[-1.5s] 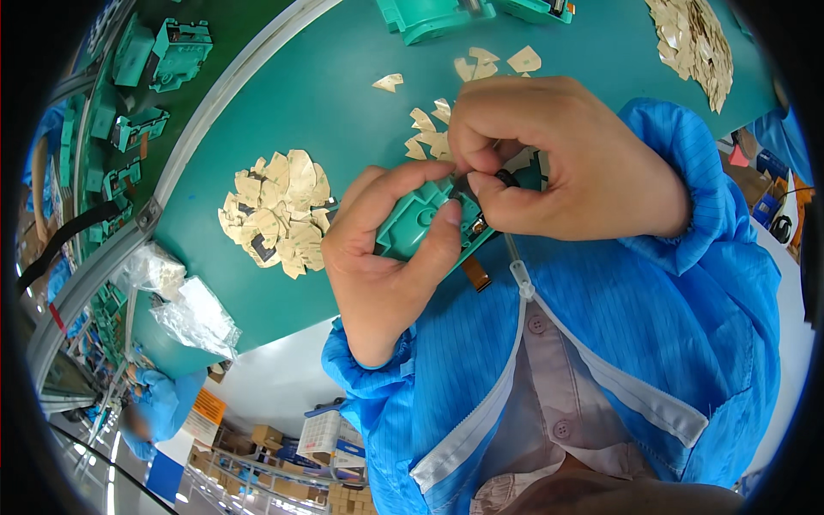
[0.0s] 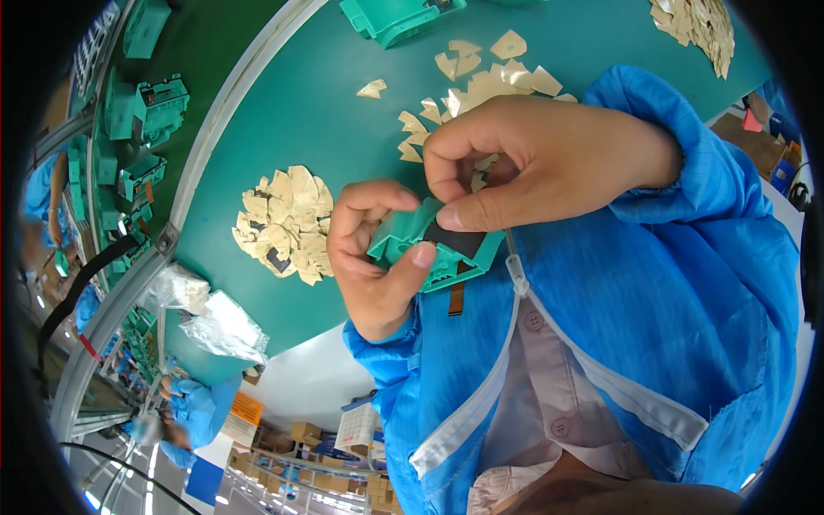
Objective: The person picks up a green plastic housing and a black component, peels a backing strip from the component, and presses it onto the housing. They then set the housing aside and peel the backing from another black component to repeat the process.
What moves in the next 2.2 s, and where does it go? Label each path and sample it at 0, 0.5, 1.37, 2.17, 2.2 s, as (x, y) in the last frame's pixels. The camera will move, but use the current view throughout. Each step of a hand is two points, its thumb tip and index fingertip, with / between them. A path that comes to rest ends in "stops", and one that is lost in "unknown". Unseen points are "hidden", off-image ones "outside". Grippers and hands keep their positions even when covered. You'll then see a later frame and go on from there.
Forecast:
black adhesive sheet: (455, 234) (458, 246) (452, 245) (435, 231) (429, 229)
left hand: (437, 242)/(403, 189) (442, 264)/(399, 215) (435, 265)/(398, 215) (418, 258)/(380, 212) (416, 256)/(378, 210)
right hand: (451, 227)/(470, 214) (449, 237)/(473, 225) (449, 242)/(469, 228) (441, 204)/(441, 194) (438, 188)/(435, 180)

